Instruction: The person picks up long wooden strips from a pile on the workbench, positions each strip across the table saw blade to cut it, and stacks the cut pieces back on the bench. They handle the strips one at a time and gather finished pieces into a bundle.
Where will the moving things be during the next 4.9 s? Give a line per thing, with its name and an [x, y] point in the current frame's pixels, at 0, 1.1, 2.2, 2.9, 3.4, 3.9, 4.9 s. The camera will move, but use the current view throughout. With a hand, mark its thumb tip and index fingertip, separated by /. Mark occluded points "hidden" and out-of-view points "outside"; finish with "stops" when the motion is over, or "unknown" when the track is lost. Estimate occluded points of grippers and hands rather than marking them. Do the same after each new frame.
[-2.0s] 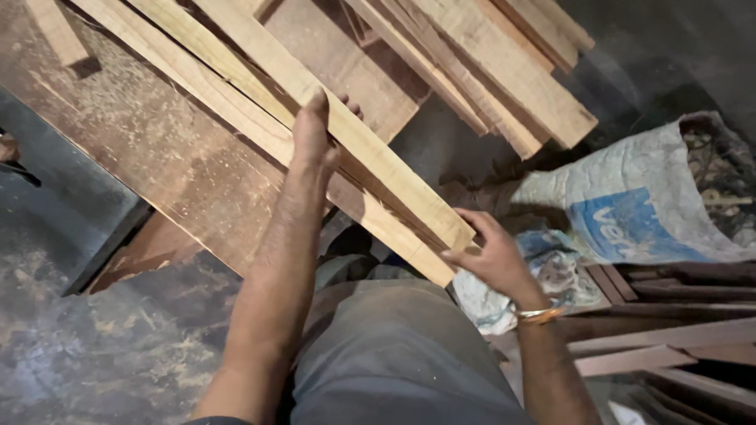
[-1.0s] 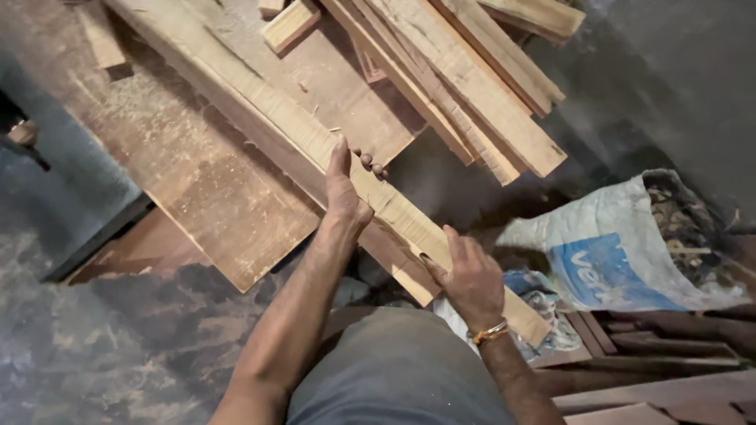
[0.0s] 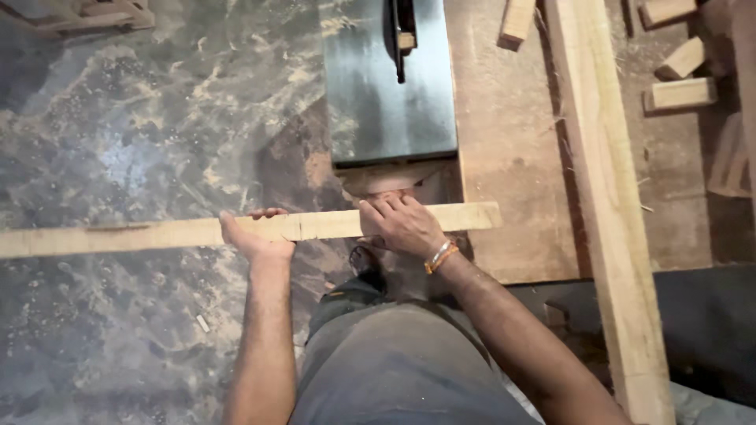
long wooden strip with dark streak: [213, 233] [154, 107] [165, 96] [163, 92] [160, 86] [160, 77] [153, 56]
left hand: [218, 216]/[252, 217] [173, 117]/[202, 115] [179, 107]/[208, 106] [178, 105]/[206, 103] [176, 98]/[204, 97] [174, 91]/[202, 89] [169, 62]/[198, 62]
right hand: [373, 239]/[363, 200] [266, 94]/[282, 70] [274, 82]/[290, 62] [271, 79]/[289, 59] [271, 75]/[287, 56] [270, 67]/[286, 46] [270, 45]/[286, 26]

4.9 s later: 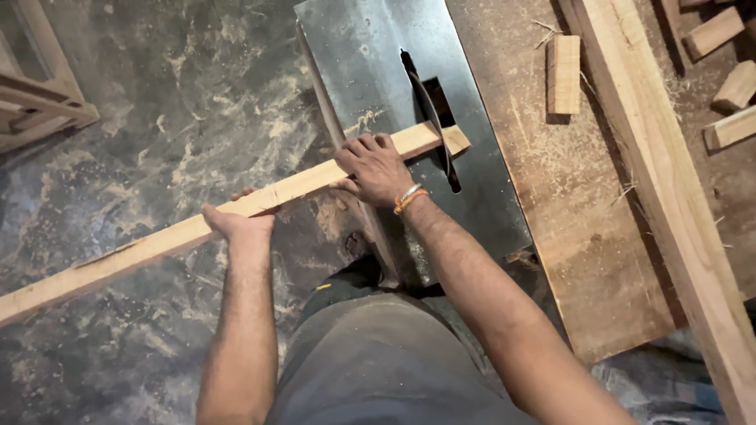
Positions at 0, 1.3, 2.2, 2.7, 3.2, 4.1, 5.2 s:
long wooden strip with dark streak: [203, 227] [384, 224] outside outside outside outside hidden
long pale wooden strip: [671, 195] [671, 195] [671, 195] [671, 195] [671, 195] [629, 218] [320, 345]
left hand: [203, 210]/[234, 200] [488, 315]/[505, 305] outside outside [658, 286]/[649, 278] [708, 280]/[698, 284] [330, 360]/[360, 343]
right hand: [333, 190]/[340, 161] [558, 358]/[593, 343] outside outside [748, 368]/outside [725, 420]/outside [518, 370]/[521, 334]

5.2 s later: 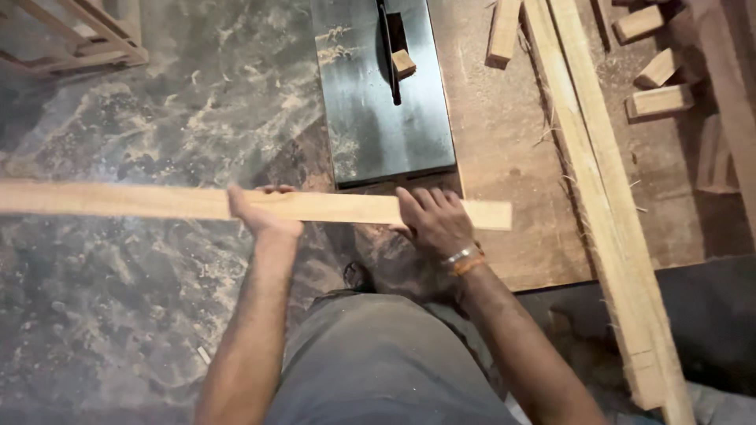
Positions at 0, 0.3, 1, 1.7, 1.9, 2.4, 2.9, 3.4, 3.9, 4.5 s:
long pale wooden strip: [230, 204] [207, 200] [201, 139] [215, 121] [213, 120] [216, 117] [215, 116] [224, 112] [234, 107] [231, 102]
left hand: [225, 190]/[261, 192] [201, 194]/[234, 192] [213, 149]/[243, 150] [215, 134]/[245, 134] [215, 136]/[246, 135] [217, 132]/[247, 134] [218, 132]/[248, 134] [222, 130]/[250, 130] [222, 125]/[251, 127] [223, 119]/[247, 124]
right hand: [392, 225]/[400, 187] [346, 187]/[352, 151] [327, 134]/[331, 110] [330, 119]/[334, 98] [329, 118]/[335, 97] [330, 116]/[335, 96] [330, 116]/[337, 95] [333, 111]/[338, 90] [336, 110]/[339, 85] [335, 103]/[340, 79]

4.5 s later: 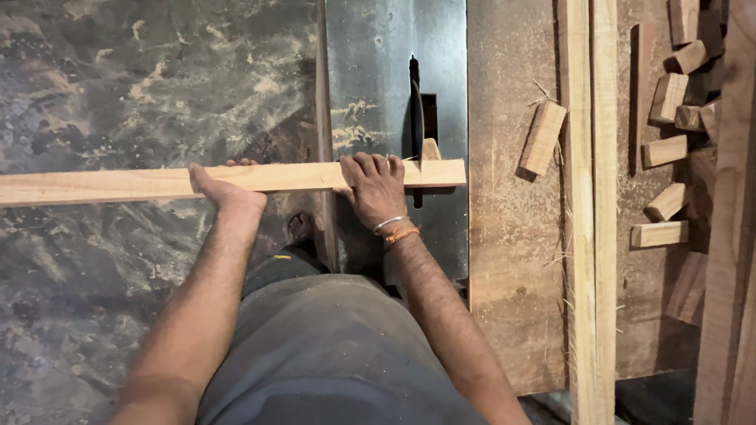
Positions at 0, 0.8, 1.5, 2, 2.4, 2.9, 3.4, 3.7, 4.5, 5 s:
long pale wooden strip: [207, 182] [186, 160] [195, 285] [199, 303] [305, 190] [716, 277] outside outside outside outside
long splintery yellowish wooden strip: [579, 195] [579, 195] [579, 195] [579, 195] [579, 195] [579, 195] [579, 195] [579, 195] [571, 187] [546, 205]
left hand: [188, 167]/[218, 168] [185, 141]/[217, 139] [194, 245]/[230, 238] [298, 312]/[321, 308] [434, 353]/[440, 354] [716, 337]/[719, 324] outside [734, 333]/[727, 308] [557, 323]/[543, 310] [552, 290]/[545, 292]
right hand: [336, 189]/[344, 158] [336, 170]/[341, 136] [378, 277]/[384, 247] [416, 340]/[434, 314] [452, 374]/[464, 348] [615, 414]/[642, 394] outside outside [550, 357]/[580, 355] [513, 397]/[541, 388]

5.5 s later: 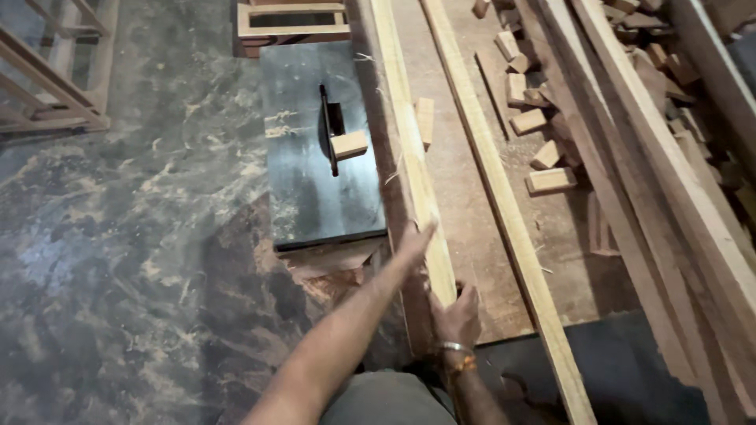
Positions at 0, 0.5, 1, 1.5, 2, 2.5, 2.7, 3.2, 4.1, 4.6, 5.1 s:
long splintery yellowish wooden strip: [408, 136] [411, 161] [413, 144] [408, 148] [408, 160] [402, 150] [404, 153] [410, 158] [320, 134] [172, 240] [158, 245]
rectangular wooden block: [424, 122] [424, 122] [424, 122] [424, 122] [435, 110] hidden hidden hidden hidden hidden hidden
left hand: [438, 217]/[431, 218] [416, 231]/[419, 222] [460, 249]/[447, 221] [456, 255]/[440, 228] [452, 254]/[437, 226] [453, 251]/[436, 227] [453, 251]/[436, 228] [433, 220]/[414, 217] [401, 200]/[400, 209] [210, 215]/[223, 225] [179, 211]/[200, 217]
right hand: [431, 292]/[458, 284] [435, 191]/[441, 180] [366, 155]/[359, 131] [423, 119]/[444, 103] [444, 126]/[443, 116] [475, 204]/[484, 204] [445, 295]/[458, 284] [450, 339]/[478, 321] [442, 316]/[469, 292] [316, 259]/[317, 227] [288, 229]/[284, 200]

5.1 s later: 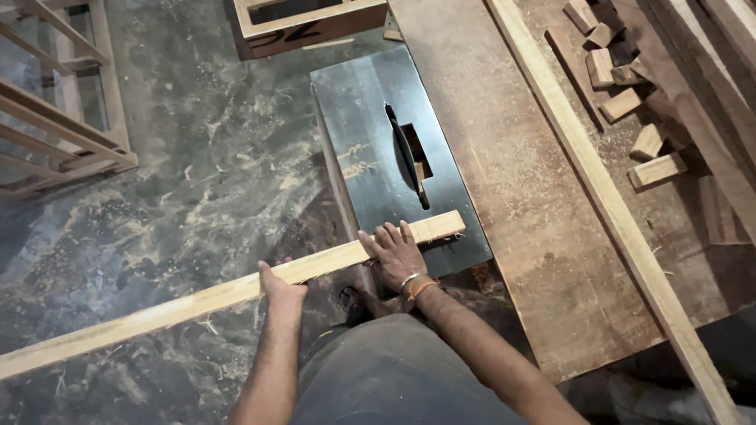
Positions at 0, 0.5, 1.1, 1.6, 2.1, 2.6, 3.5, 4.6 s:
long splintery yellowish wooden strip: [236, 290] [256, 281] [245, 283] [242, 266] [241, 260] [241, 257] [243, 262] [241, 256]
left hand: [254, 257]/[275, 258] [262, 257]/[279, 253] [251, 256]/[267, 257] [246, 242]/[261, 243] [247, 236]/[261, 239] [246, 236]/[260, 237] [249, 244]/[265, 243] [246, 237]/[260, 237]
right hand: [372, 259]/[362, 231] [377, 253]/[375, 221] [364, 247]/[365, 218] [361, 238]/[363, 212] [359, 234]/[361, 208] [359, 232]/[361, 206] [363, 237]/[364, 211] [359, 229]/[361, 204]

